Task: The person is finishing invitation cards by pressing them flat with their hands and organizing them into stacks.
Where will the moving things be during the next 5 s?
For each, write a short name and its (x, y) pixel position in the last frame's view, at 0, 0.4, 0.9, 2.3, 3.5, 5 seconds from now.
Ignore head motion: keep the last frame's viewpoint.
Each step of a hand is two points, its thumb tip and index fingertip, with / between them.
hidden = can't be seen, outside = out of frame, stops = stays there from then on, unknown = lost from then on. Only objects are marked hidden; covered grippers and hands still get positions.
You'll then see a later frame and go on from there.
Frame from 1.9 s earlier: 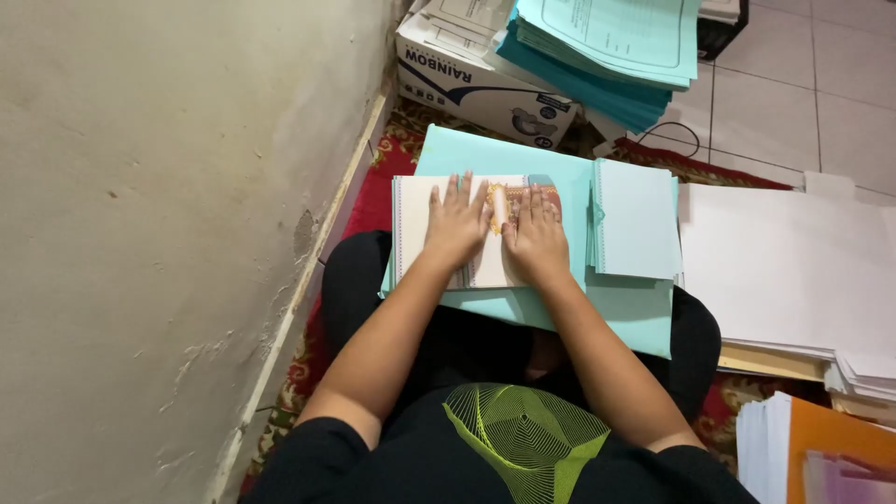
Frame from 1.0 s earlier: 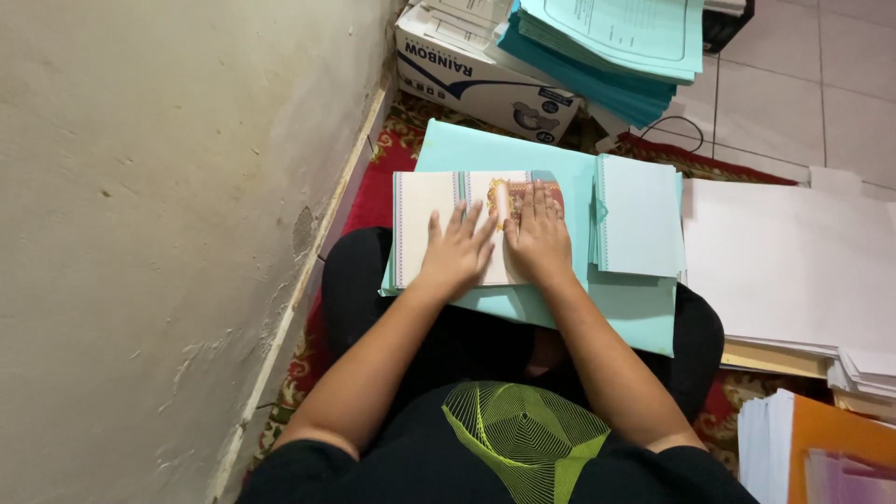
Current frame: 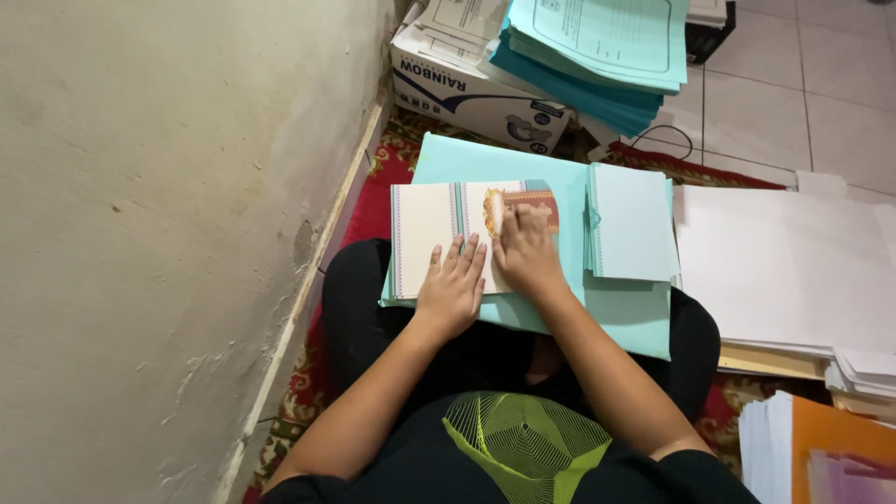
left hand: (484, 280)/(486, 247) (481, 279)/(481, 245) (494, 260)/(486, 227) (495, 293)/(497, 260) (475, 226)/(477, 217) (472, 226)/(474, 215)
right hand: (490, 242)/(502, 223) (498, 219)/(504, 202) (504, 244)/(514, 213) (500, 223)/(513, 215) (594, 237)/(608, 241) (582, 291)/(604, 242)

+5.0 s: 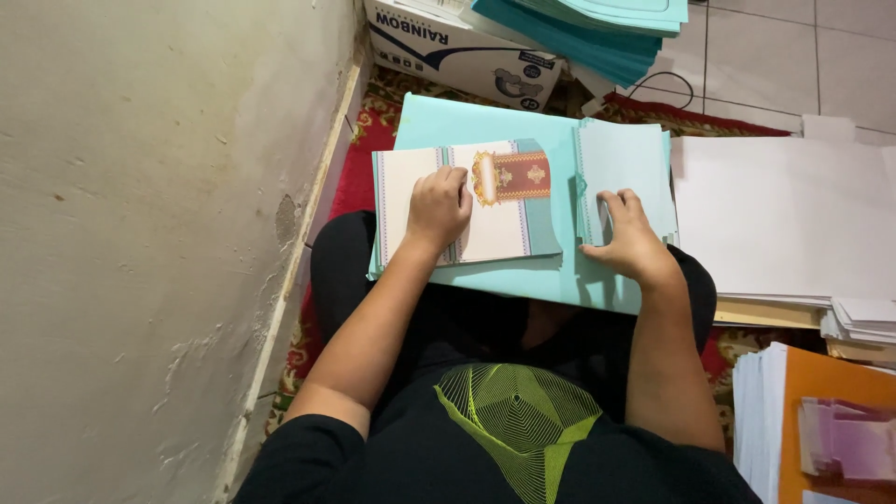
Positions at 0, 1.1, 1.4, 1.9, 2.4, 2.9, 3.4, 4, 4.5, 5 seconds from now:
invitation card with teal and maroon flap: (624, 181) (509, 190) (485, 197) (491, 201) (496, 197) stops
left hand: (463, 190)/(465, 179) (488, 199)/(498, 203) (459, 196)/(456, 195) (466, 208)/(441, 188) (462, 209)/(446, 195) (462, 211)/(443, 189) (454, 209)/(455, 201) (498, 261)/(478, 203) (501, 262)/(477, 201) (498, 182)/(495, 163)
right hand: (579, 253)/(602, 201) (564, 219)/(584, 185) (500, 245)/(509, 197) (539, 229)/(549, 186) (539, 234)/(540, 202) (525, 214)/(513, 185) (531, 207)/(517, 186) (534, 199)/(521, 181) (532, 209)/(520, 210) (539, 211)/(523, 196)

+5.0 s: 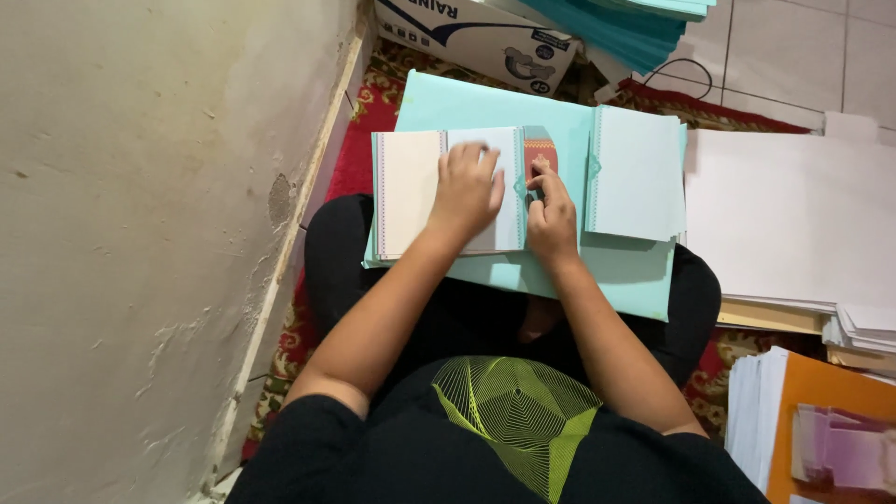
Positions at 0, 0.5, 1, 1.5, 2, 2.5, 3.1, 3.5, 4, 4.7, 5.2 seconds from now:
invitation card with teal and maroon flap: (500, 189) (500, 192) (498, 191) (499, 191) (497, 190) (496, 188) (485, 177) (486, 173) (468, 188) stops
left hand: (500, 174)/(499, 154) (491, 144)/(500, 129) (488, 141)/(500, 129) (486, 142)/(501, 127) (490, 145)/(512, 126) (483, 139)/(494, 127) (443, 159)/(456, 121) (531, 264)/(525, 251) (469, 208)/(458, 172) (475, 172)/(458, 138) (476, 167)/(457, 135)
right hand: (543, 206)/(527, 190) (542, 206)/(525, 188) (542, 205)/(525, 186) (530, 204)/(525, 170) (515, 205)/(524, 165) (514, 207)/(531, 165) (483, 237)/(494, 203) (492, 232)/(492, 197) (476, 234)/(474, 191) (494, 166)/(511, 134) (502, 207)/(516, 167)

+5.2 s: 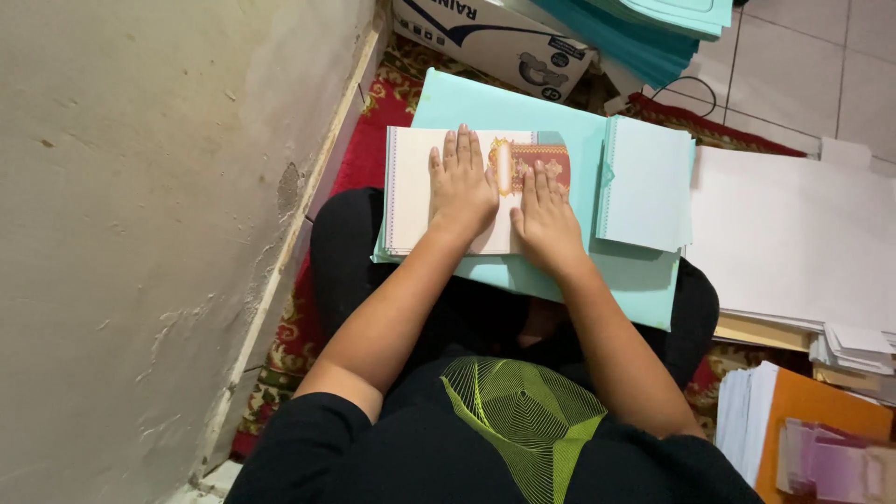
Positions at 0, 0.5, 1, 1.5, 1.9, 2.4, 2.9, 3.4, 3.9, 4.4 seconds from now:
stack of unfolded cream invitation cards: (473, 192) (473, 192) (473, 192) (475, 187) (483, 164) (496, 167) (493, 169) (497, 171) (480, 190) (480, 189)
left hand: (491, 169)/(473, 137) (500, 218)/(497, 181) (494, 214)/(494, 184) (398, 169)/(390, 147) (384, 167)/(376, 153) (416, 169)/(427, 136) (412, 161)/(392, 143) (419, 169)/(404, 158) (417, 188)/(394, 173) (413, 188)/(392, 175)
right hand: (512, 211)/(528, 172) (507, 163)/(524, 128) (519, 202)/(541, 165) (525, 193)/(562, 158) (568, 176)/(574, 156) (572, 189)/(589, 138) (588, 191)/(589, 168) (571, 173)/(585, 143) (478, 199)/(472, 170) (504, 177)/(528, 149)

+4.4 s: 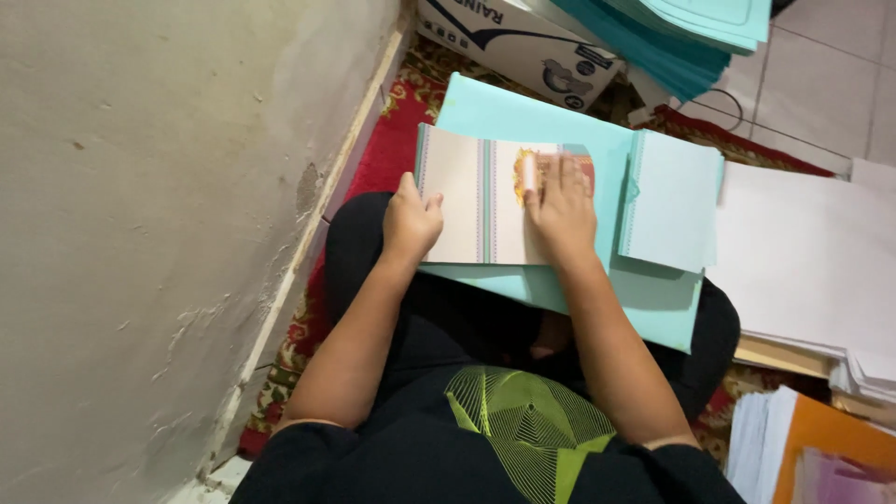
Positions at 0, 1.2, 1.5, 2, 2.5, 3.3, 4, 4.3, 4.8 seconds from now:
left hand: (436, 196)/(415, 182) (513, 186)/(506, 151) (510, 184)/(498, 148) (525, 194)/(522, 161) (528, 194)/(529, 161) (527, 193)/(529, 162) (528, 196)/(525, 161) stops
right hand: (529, 189)/(555, 161) (536, 196)/(561, 165) (538, 197)/(561, 166) (534, 199)/(558, 166) (532, 182)/(549, 146) (530, 188)/(550, 154) (527, 189)/(545, 155) (532, 235)/(549, 198) (606, 229)/(641, 221)

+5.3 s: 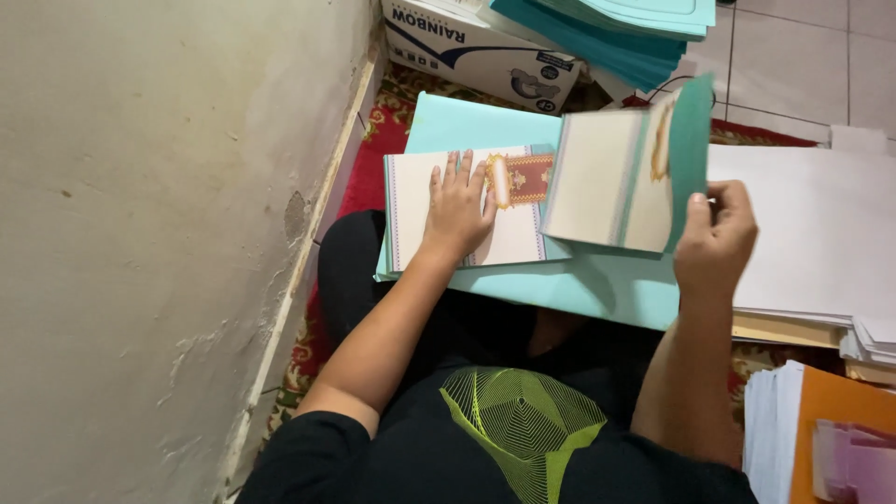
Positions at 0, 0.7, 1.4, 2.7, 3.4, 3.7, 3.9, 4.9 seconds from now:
invitation card with teal and maroon flap: (627, 175) (494, 203) (479, 204) stops
left hand: (493, 193)/(485, 161) (432, 202)/(420, 196) (402, 202)/(388, 184) (467, 203)/(462, 177) (480, 200)/(469, 168) (484, 177)/(463, 149) (475, 174)/(463, 148) (467, 174)/(464, 151)
right hand: (702, 197)/(696, 205) (543, 221)/(584, 183) (558, 233)/(552, 202) (515, 233)/(529, 201) (498, 204)/(529, 168) (496, 238)/(516, 193) (488, 281)/(512, 208) (495, 194)/(515, 163)

